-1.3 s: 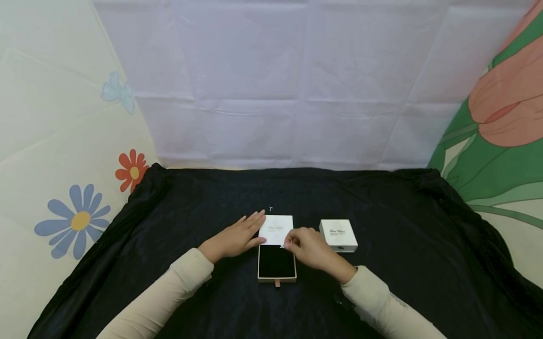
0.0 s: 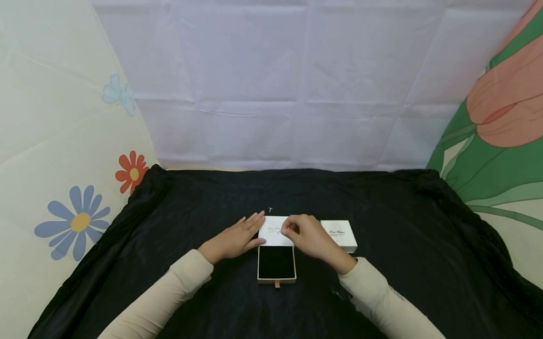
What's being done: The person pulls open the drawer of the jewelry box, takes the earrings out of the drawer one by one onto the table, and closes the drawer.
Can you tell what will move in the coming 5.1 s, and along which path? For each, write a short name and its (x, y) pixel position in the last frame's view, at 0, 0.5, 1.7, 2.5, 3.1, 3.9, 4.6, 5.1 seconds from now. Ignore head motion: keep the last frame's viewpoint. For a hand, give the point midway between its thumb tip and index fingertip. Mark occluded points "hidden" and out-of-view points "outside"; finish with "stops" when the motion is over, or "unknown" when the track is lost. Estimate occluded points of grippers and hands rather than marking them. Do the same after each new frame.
small silver stud earring: (279, 232) (280, 219) (281, 198) (279, 205) (276, 208) stops
right hand: (284, 234) (284, 221) (284, 200) (285, 208) stops

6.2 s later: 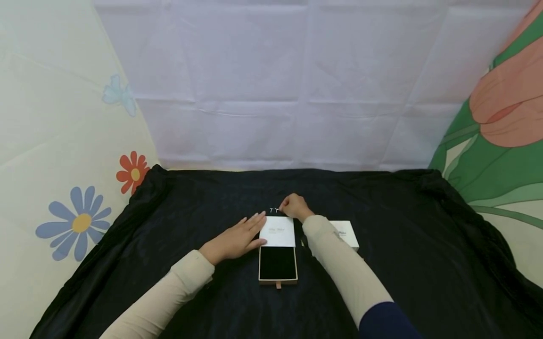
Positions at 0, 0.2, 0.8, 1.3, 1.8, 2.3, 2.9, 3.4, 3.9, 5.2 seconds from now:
right hand: (283, 211) (282, 211) (283, 206) (295, 201) (323, 229) (319, 280) (292, 304) (279, 298) (272, 296) (272, 291)

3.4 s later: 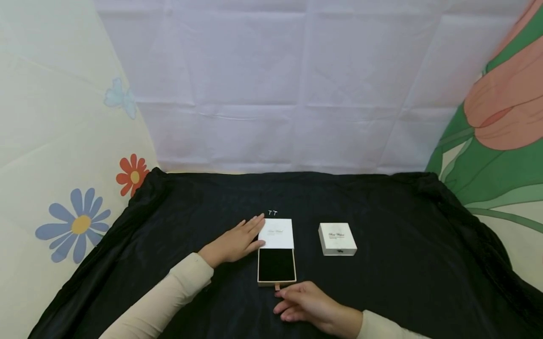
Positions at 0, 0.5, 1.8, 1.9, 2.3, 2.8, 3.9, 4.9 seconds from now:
right hand: (279, 299) (272, 297) (271, 292) (271, 291) (271, 292) (271, 291) (270, 288) (269, 284)

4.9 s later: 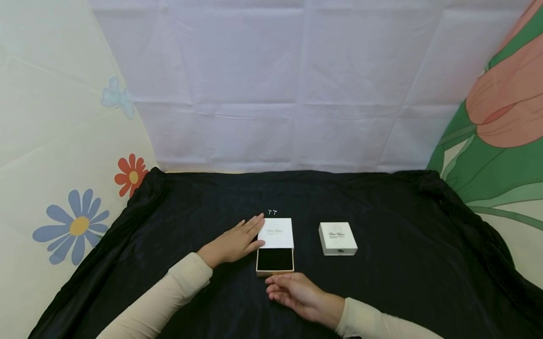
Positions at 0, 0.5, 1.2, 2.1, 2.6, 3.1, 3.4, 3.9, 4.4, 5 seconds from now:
right hand: (269, 285) (269, 282) (270, 278) (270, 275) (270, 274) (270, 272) (270, 271) (270, 269) (270, 265) (270, 261)

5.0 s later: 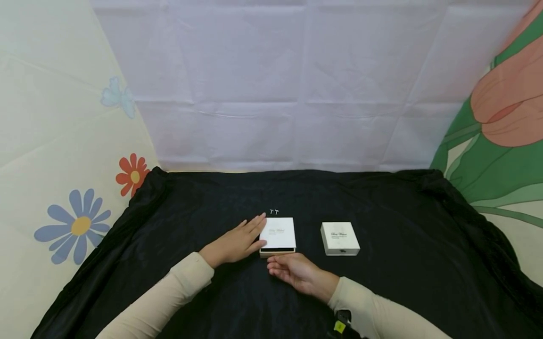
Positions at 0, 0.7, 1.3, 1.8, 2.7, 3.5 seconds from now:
right hand: (272, 262) (271, 256) (271, 256) (271, 256) (331, 260) unknown

